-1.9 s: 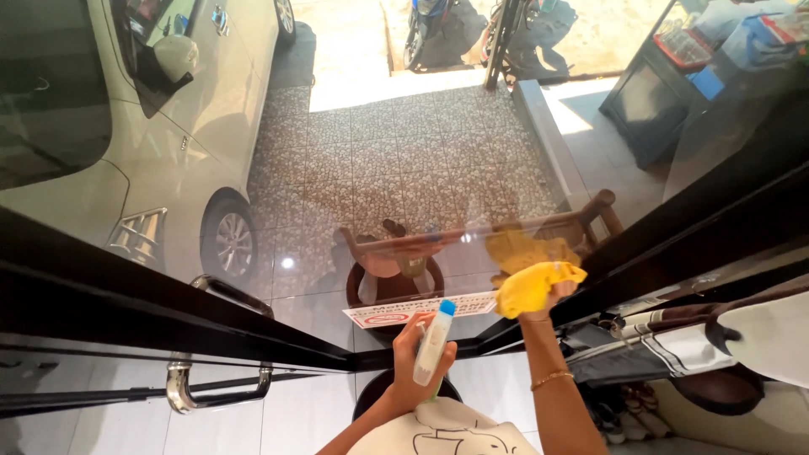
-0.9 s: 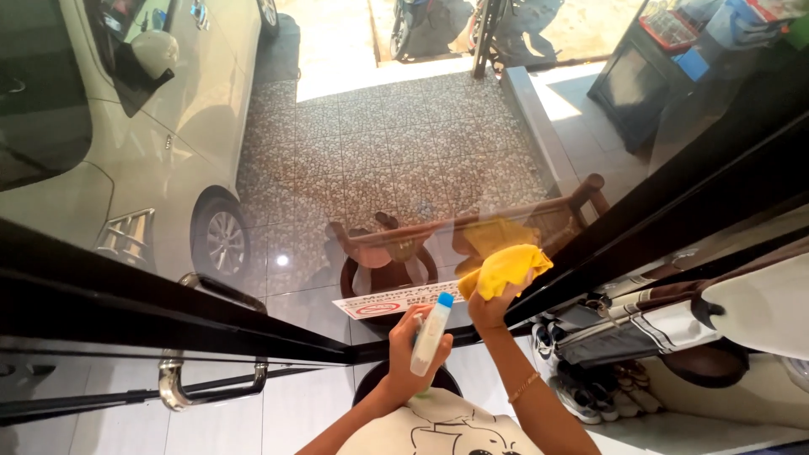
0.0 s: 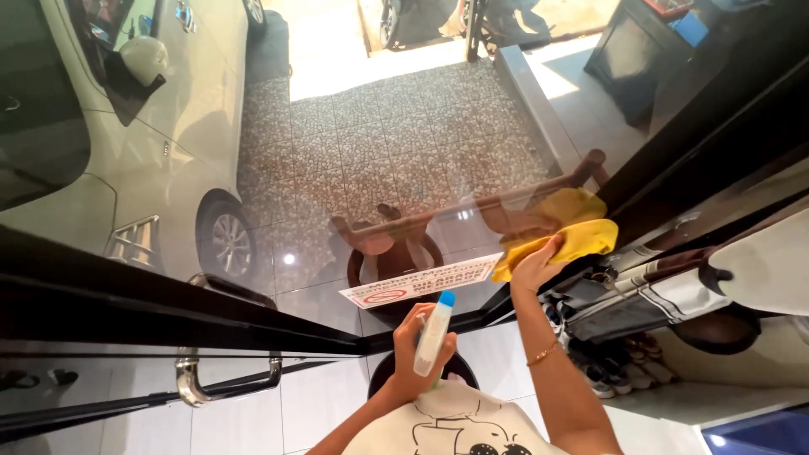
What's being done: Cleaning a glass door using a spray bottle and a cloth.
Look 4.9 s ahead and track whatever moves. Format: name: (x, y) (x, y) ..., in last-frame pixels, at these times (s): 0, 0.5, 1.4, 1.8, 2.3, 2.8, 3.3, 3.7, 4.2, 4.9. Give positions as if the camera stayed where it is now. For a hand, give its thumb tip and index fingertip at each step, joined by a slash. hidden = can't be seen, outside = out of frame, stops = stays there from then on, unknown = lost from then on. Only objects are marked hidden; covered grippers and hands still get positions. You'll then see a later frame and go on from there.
spray bottle with blue nozzle: (432, 337) (415, 338) (410, 344) (408, 346) (413, 344) (424, 338) (405, 347) (390, 348) (368, 358) (371, 355)
yellow cloth: (566, 245) (502, 260) (446, 315) (441, 315) (542, 269) (476, 287) (509, 278) (431, 342) (398, 342) (436, 319)
left hand: (452, 335)/(444, 313) (434, 335)/(426, 314) (426, 343)/(417, 324) (425, 344)/(419, 322) (430, 341)/(426, 320) (443, 336)/(438, 315) (423, 343)/(417, 323) (406, 342)/(400, 325) (383, 350)/(375, 333) (386, 346)/(380, 330)
right hand: (556, 238)/(573, 236) (498, 252)/(542, 248) (447, 315)/(484, 273) (443, 314)/(478, 274) (533, 263)/(567, 260) (466, 282)/(484, 263) (497, 272)/(533, 267) (418, 334)/(454, 283) (376, 335)/(414, 291) (418, 312)/(438, 289)

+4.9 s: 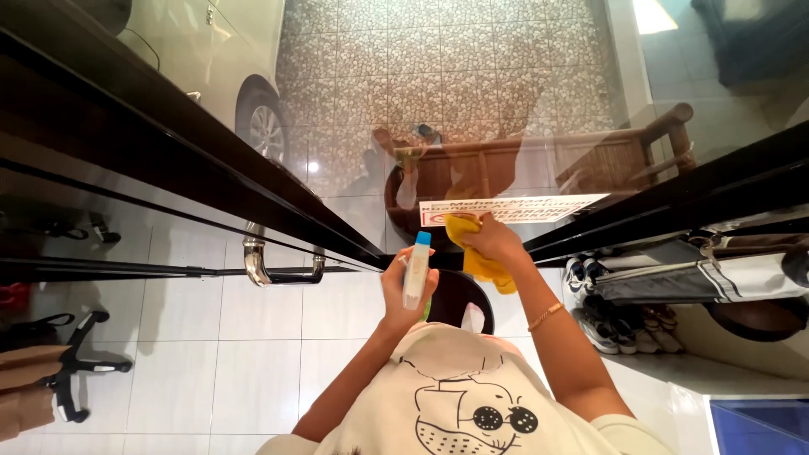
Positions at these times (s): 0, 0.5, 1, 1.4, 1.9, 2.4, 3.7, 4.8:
spray bottle with blue nozzle: (416, 274) (429, 270) (468, 263) (506, 261) (520, 261) (529, 264) (499, 254) (456, 249)
yellow cloth: (478, 250) (487, 245) (628, 234) (621, 205) (656, 204) (718, 167) (651, 189) (687, 152)
left hand: (433, 269)/(429, 252) (448, 268)/(443, 248) (488, 265)/(483, 240) (526, 267)/(522, 242) (539, 265)/(536, 240) (548, 268)/(546, 245) (520, 258)/(516, 236) (476, 248)/(470, 228)
right hand: (461, 239)/(484, 219) (476, 234)/(484, 218) (640, 226)/(654, 211) (607, 201)/(651, 198) (659, 200)/(700, 197) (727, 154)/(764, 156) (641, 179)/(712, 189) (655, 138)/(723, 141)

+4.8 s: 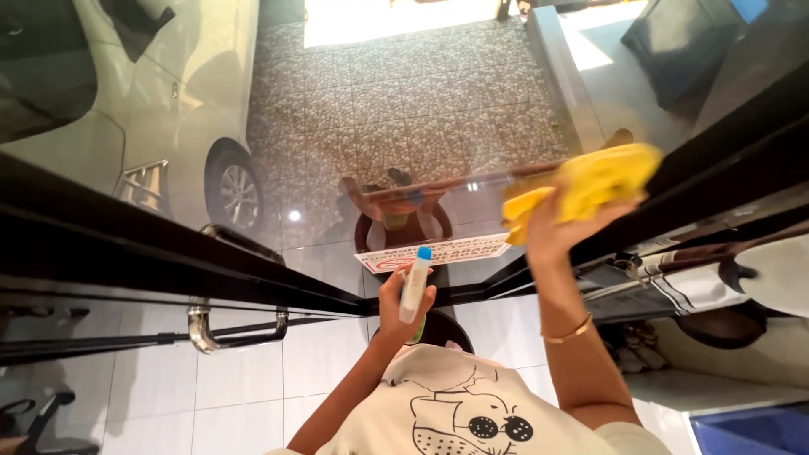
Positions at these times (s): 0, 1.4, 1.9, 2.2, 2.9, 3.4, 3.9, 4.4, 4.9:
spray bottle with blue nozzle: (413, 289) (378, 304) (363, 300) (352, 304) (328, 315) (320, 317) (303, 328) (307, 331) (296, 344)
yellow cloth: (588, 183) (494, 147) (515, 172) (403, 206) (350, 200) (377, 191) (332, 236) (254, 190) (288, 244)
left hand: (431, 287)/(424, 269) (395, 296)/(387, 282) (380, 293)/(370, 276) (367, 296)/(356, 282) (342, 304)/(331, 291) (334, 305)/(321, 292) (317, 313)/(305, 300) (321, 314)/(308, 304) (308, 324)/(292, 314)
right hand: (560, 174)/(613, 172) (468, 154)/(564, 161) (483, 167)/(541, 155) (410, 199)/(423, 180) (349, 199)/(347, 194) (358, 193)/(375, 178) (325, 242)/(307, 236) (248, 202)/(239, 188) (297, 263)/(278, 239)

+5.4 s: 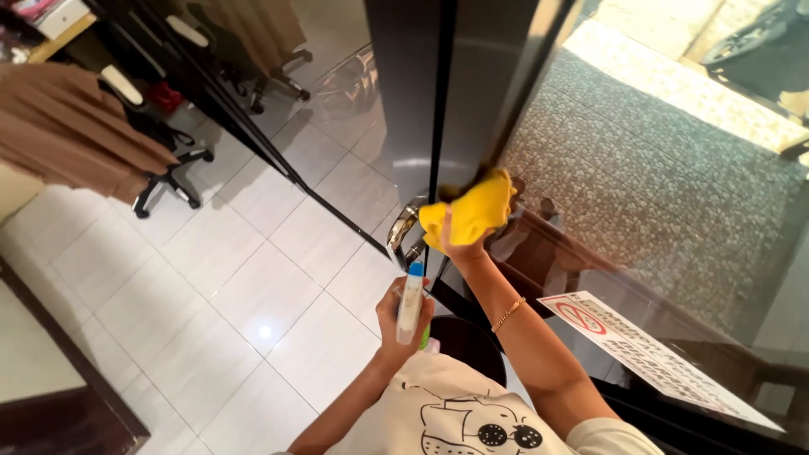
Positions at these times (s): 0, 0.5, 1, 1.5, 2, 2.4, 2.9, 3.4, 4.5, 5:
spray bottle with blue nozzle: (410, 307) (425, 300) (436, 294) (448, 296) (463, 306) (477, 315) (486, 326) (471, 316) (442, 318) (438, 215)
yellow cloth: (470, 211) (486, 164) (466, 221) (474, 212) (513, 204) (559, 257) (562, 288) (553, 291) (598, 363) (579, 380)
left hand: (429, 300)/(424, 284) (444, 295)/(439, 276) (452, 289)/(448, 270) (466, 293)/(466, 275) (484, 305)/(483, 285) (500, 318)/(500, 299) (507, 330)/(511, 310) (491, 320)/(495, 303) (459, 327)/(472, 306) (441, 227)/(484, 209)
right hand: (449, 208)/(488, 193) (447, 208)/(483, 183) (441, 230)/(464, 203) (473, 229)/(480, 206) (502, 214)/(501, 202) (540, 267)/(557, 249) (551, 293)/(558, 282) (549, 297)/(550, 284) (577, 350)/(596, 354) unknown

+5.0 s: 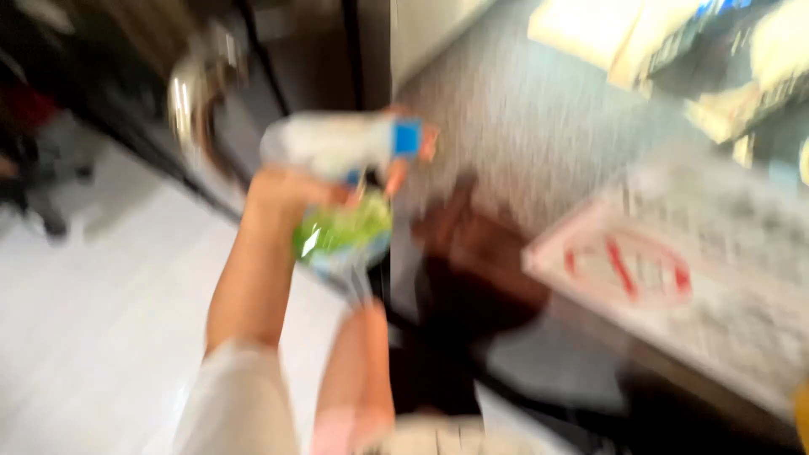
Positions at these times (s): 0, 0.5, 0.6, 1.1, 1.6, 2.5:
spray bottle with blue nozzle: (341, 190) (427, 388) (419, 394) (415, 434) (441, 423) (403, 372)
yellow cloth: (642, 390) (625, 422) (566, 421) (539, 442) (543, 445) (435, 342)
left hand: (355, 209)/(416, 151) (444, 402)/(468, 368) (440, 407)/(465, 368) (435, 452)/(469, 407) (463, 429)/(471, 407) (426, 380)/(438, 347)

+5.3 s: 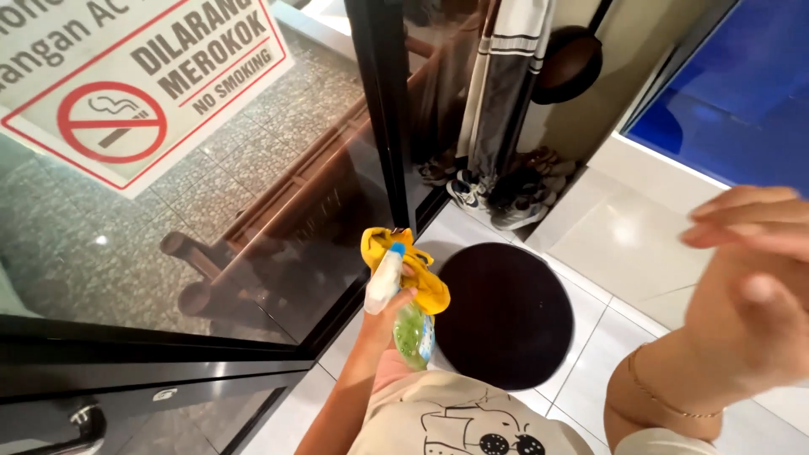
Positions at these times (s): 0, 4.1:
spray bottle with blue nozzle: (399, 307) (368, 130)
yellow cloth: (407, 265) (362, 96)
left hand: (413, 294)/(406, 272) (383, 119)/(364, 101)
right hand: (780, 265)/(769, 234) outside

